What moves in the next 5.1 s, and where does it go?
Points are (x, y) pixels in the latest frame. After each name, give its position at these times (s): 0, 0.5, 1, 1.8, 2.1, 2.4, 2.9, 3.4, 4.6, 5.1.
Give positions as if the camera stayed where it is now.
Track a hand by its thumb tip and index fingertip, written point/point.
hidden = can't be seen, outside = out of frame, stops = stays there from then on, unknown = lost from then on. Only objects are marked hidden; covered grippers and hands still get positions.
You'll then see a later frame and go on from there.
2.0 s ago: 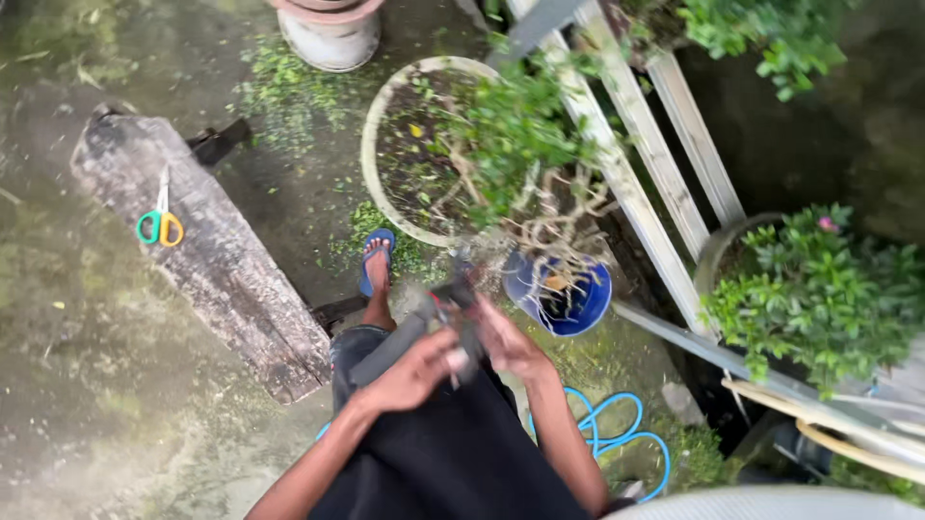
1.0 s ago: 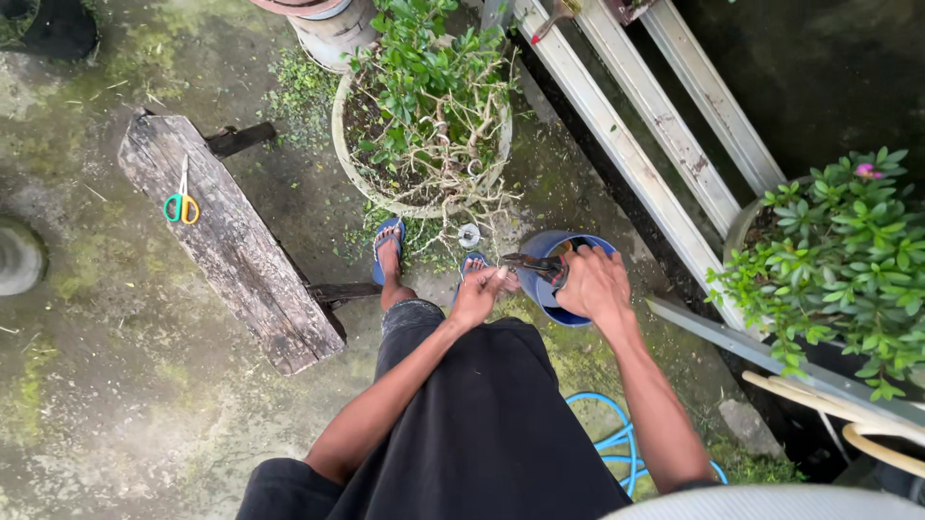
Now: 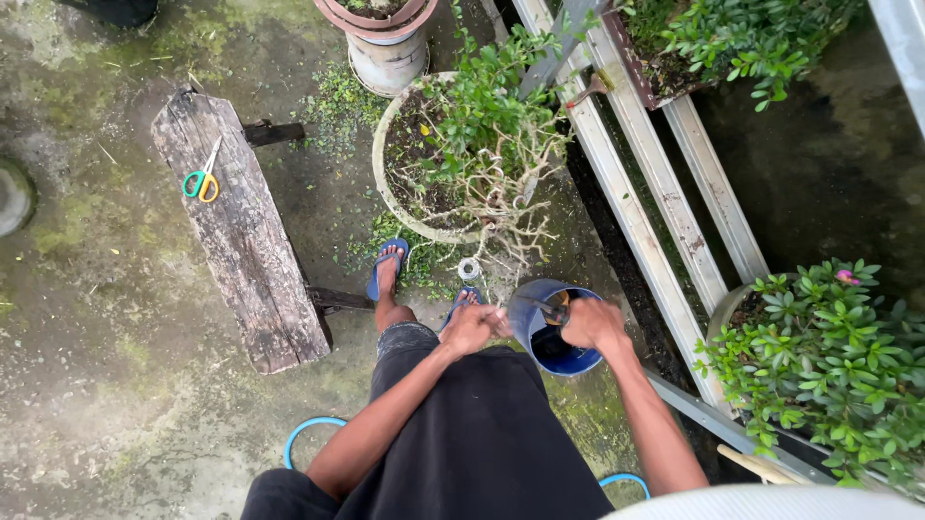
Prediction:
dark-handled pruning shears: (552, 309) (438, 294) (416, 190) stops
thin silver wire piece: (491, 300) (376, 307) (343, 219) (411, 294) (465, 339) (516, 347) (562, 301) (533, 265) (532, 249) (529, 290)
left hand: (511, 313)/(516, 324) (341, 291)/(357, 296) (341, 223)/(349, 220) (413, 286)/(398, 289) (472, 322)/(455, 331) (513, 330)/(511, 339) (518, 323)/(522, 337) (509, 250)/(511, 249) (523, 245)/(516, 246) (527, 247)/(523, 251)
right hand: (566, 331)/(576, 331) (409, 295)/(433, 280) (393, 197)/(422, 172) (411, 308)/(406, 307) (470, 347)/(470, 364) (522, 347)/(517, 352) (574, 310)/(567, 315) (546, 254)/(541, 256) (535, 231)/(530, 234) (531, 287)/(524, 289)

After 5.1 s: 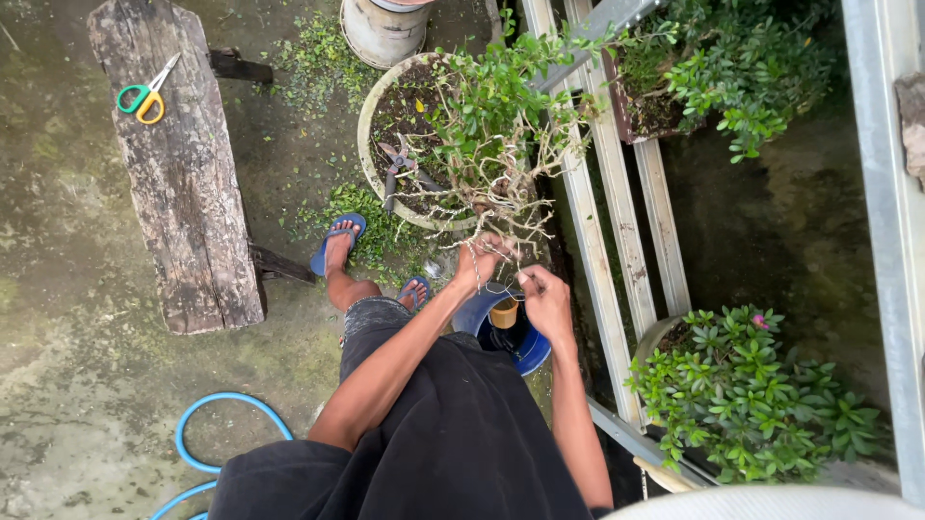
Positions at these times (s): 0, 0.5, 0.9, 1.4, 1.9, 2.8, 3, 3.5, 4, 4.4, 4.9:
thin silver wire piece: (513, 283) (504, 272) (512, 258) (526, 263) (532, 241) (533, 239) (529, 238) (524, 273) (540, 263) (540, 249) (537, 278)
left hand: (514, 241)/(509, 244) (511, 238)/(509, 247) (514, 240)/(512, 251) (518, 238)/(516, 248) (518, 234)/(512, 242) (522, 238)/(516, 252) (522, 241)/(519, 255) (524, 238)/(525, 251) stops
right hand: (521, 279)/(514, 279) (520, 256)/(515, 252) (521, 258)/(523, 245) (535, 245)/(529, 245) (543, 225)/(539, 229) (541, 234)/(535, 232) (536, 227)/(531, 229) (529, 263)/(521, 265) (542, 250)/(536, 250) (547, 232)/(544, 235) (552, 250)/(543, 248)

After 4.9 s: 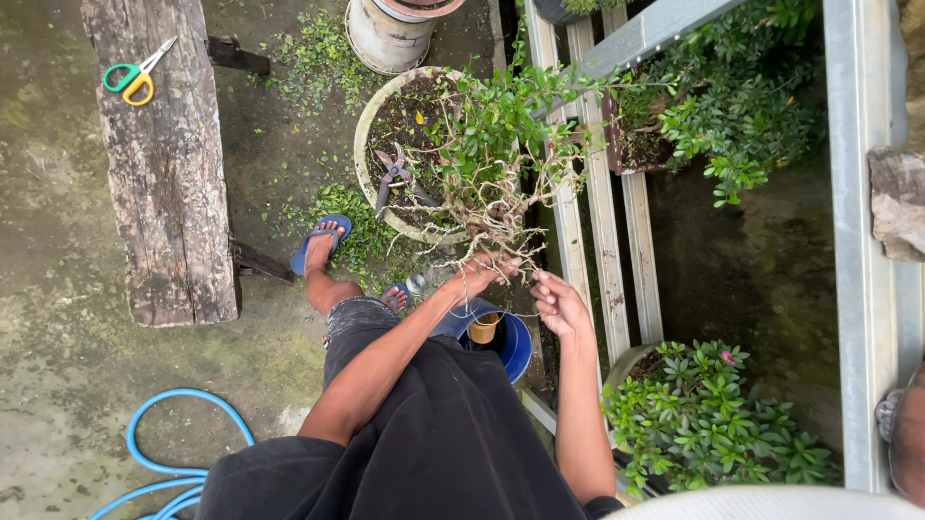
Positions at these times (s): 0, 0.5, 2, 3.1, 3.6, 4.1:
thin silver wire piece: (523, 300) (503, 293) (525, 301) (530, 290) (531, 292) (539, 291)
left hand: (520, 262)/(519, 271) (521, 261)/(520, 266) (529, 269)/(520, 272) (535, 266)/(529, 267) stops
right hand: (539, 274)/(531, 272) (513, 277)/(509, 275) (535, 278)/(532, 274) (538, 289)/(532, 282) (532, 282)/(530, 275) (545, 285)/(540, 280)

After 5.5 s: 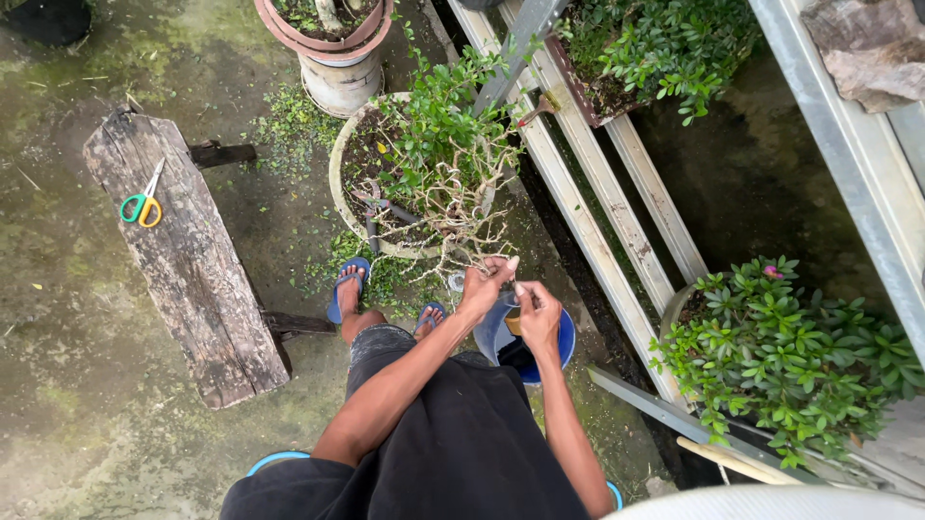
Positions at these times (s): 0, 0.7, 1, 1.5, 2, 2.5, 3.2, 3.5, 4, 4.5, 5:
dark-handled pruning shears: (377, 209) (377, 209) (375, 208) (366, 298) (513, 324) (569, 319) (532, 305) (530, 307) (527, 343) (383, 271) (369, 196)
thin silver wire piece: (512, 286) (460, 302) (460, 302) (460, 302) (460, 302) (506, 281) (499, 287) (501, 288) (462, 336) (348, 288) (315, 229)
left hand: (516, 260)/(513, 267) (379, 262)/(370, 269) (387, 247)/(380, 261) (365, 338)/(367, 357) (492, 390)/(477, 412) (511, 274)/(523, 269) (493, 295)/(501, 306) (494, 295)/(500, 309) (462, 339)/(460, 351) (340, 293)/(346, 302) (310, 227)/(313, 237)
right hand: (521, 288)/(512, 287) (550, 300)/(552, 290) (491, 345)/(487, 336) (420, 331)/(408, 339) (498, 345)/(490, 317) (574, 361)/(573, 310) (540, 338)/(545, 314) (543, 336)/(540, 321) (524, 365)/(535, 352) (363, 278)/(387, 260) (364, 222)/(381, 192)

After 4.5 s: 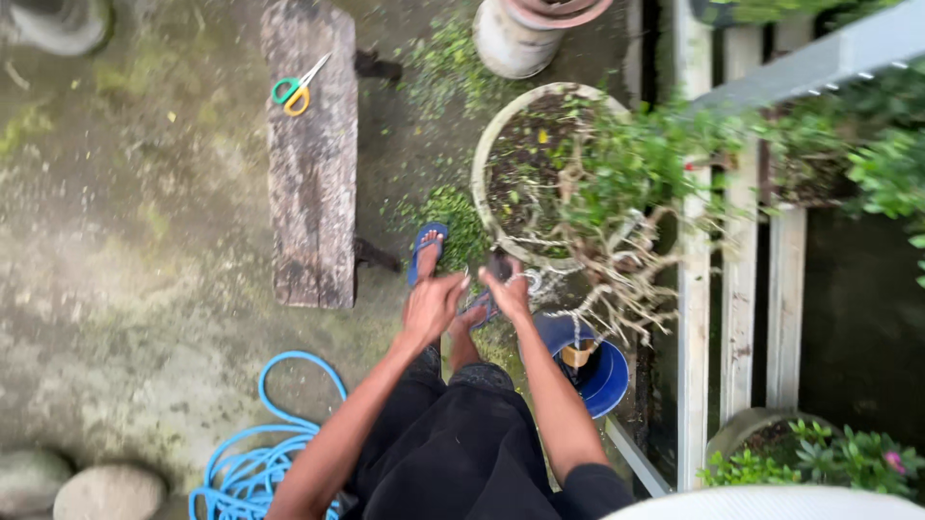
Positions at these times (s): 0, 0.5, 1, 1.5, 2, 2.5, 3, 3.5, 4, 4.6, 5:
dark-handled pruning shears: (499, 270) (513, 185) (509, 192) stops
thin silver wire piece: (467, 279) (463, 208) (486, 325) (530, 396) (632, 411) (645, 345) (644, 349) (648, 348) (652, 325) (629, 328) (639, 361)
left hand: (463, 286)/(463, 296) (463, 208)/(462, 218) (490, 318)/(490, 315) (548, 389)/(524, 399) (646, 411)/(633, 421) (612, 341)/(625, 338) (619, 322)/(630, 326) (629, 318)/(634, 327) (627, 321)/(630, 329) stops
right hand: (478, 269)/(504, 257) (495, 206)/(527, 184) (495, 326)/(483, 340) (542, 410)/(532, 415) (642, 425)/(634, 417) (665, 342)/(660, 335) (657, 337)/(652, 332) (662, 332)/(657, 327) (657, 313)/(650, 313) (632, 325)/(634, 331) (646, 349)/(642, 347)

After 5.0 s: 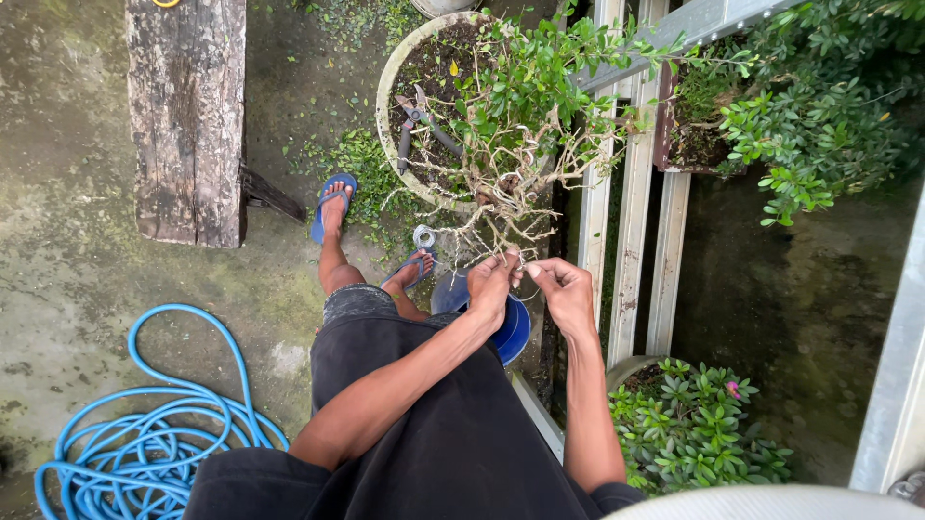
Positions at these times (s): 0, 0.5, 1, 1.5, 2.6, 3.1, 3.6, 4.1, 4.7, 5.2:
thin silver wire piece: (523, 285) (517, 289) (520, 277) (532, 256) (535, 256) (528, 286) (537, 275) (539, 263) (527, 267) (537, 271)
left hand: (513, 249)/(517, 260) (512, 251)/(517, 261) (514, 250)/(519, 260) (516, 250)/(517, 259) (525, 249)/(520, 262) (534, 247)/(529, 257) (531, 249)/(526, 259) (546, 246)/(535, 260) (533, 244)/(526, 255) (545, 240)/(530, 258)
right hand: (526, 266)/(523, 263) (534, 272)/(528, 269) (524, 273)/(522, 271) (539, 241)/(531, 240) (539, 242)/(538, 240) (530, 277)/(528, 272) (533, 255)/(533, 249) (546, 267)/(542, 258) (528, 262)/(526, 260) (542, 268)/(538, 263)

